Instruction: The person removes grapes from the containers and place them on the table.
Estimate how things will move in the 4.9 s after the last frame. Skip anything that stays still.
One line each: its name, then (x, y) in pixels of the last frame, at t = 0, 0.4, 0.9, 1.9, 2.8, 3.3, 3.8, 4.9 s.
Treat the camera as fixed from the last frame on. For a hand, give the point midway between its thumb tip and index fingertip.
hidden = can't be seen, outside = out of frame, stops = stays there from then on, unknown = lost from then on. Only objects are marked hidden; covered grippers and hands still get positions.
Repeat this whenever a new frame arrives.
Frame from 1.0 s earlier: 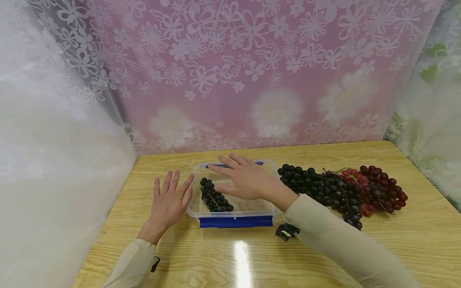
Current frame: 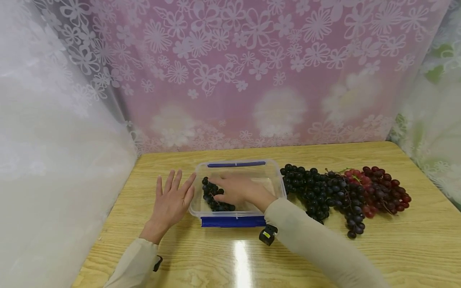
small bunch of black grapes: (215, 197) (215, 197) (214, 196) (215, 196) (215, 195) (217, 189) (220, 184) (250, 169)
right hand: (216, 188) (214, 196) (218, 197) (220, 198) (220, 197) (220, 188) (223, 181) (251, 163)

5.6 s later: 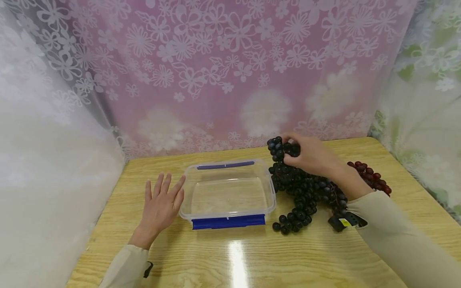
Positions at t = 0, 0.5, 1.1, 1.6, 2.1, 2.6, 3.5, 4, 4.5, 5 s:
small bunch of black grapes: (284, 157) (322, 153) (368, 160) (384, 166) (383, 170) (383, 170) (384, 171) (385, 172) (392, 178) (395, 182)
right hand: (286, 151) (325, 147) (373, 153) (388, 159) (384, 164) (383, 163) (390, 163) (389, 164) (392, 166) (395, 166)

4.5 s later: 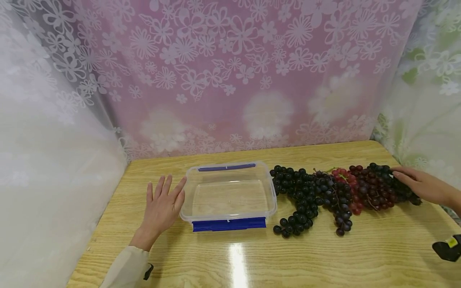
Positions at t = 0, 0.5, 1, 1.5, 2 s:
small bunch of black grapes: (395, 182) (398, 186) (404, 191) stops
right hand: (396, 169) (399, 170) (383, 165) (361, 162) (347, 167)

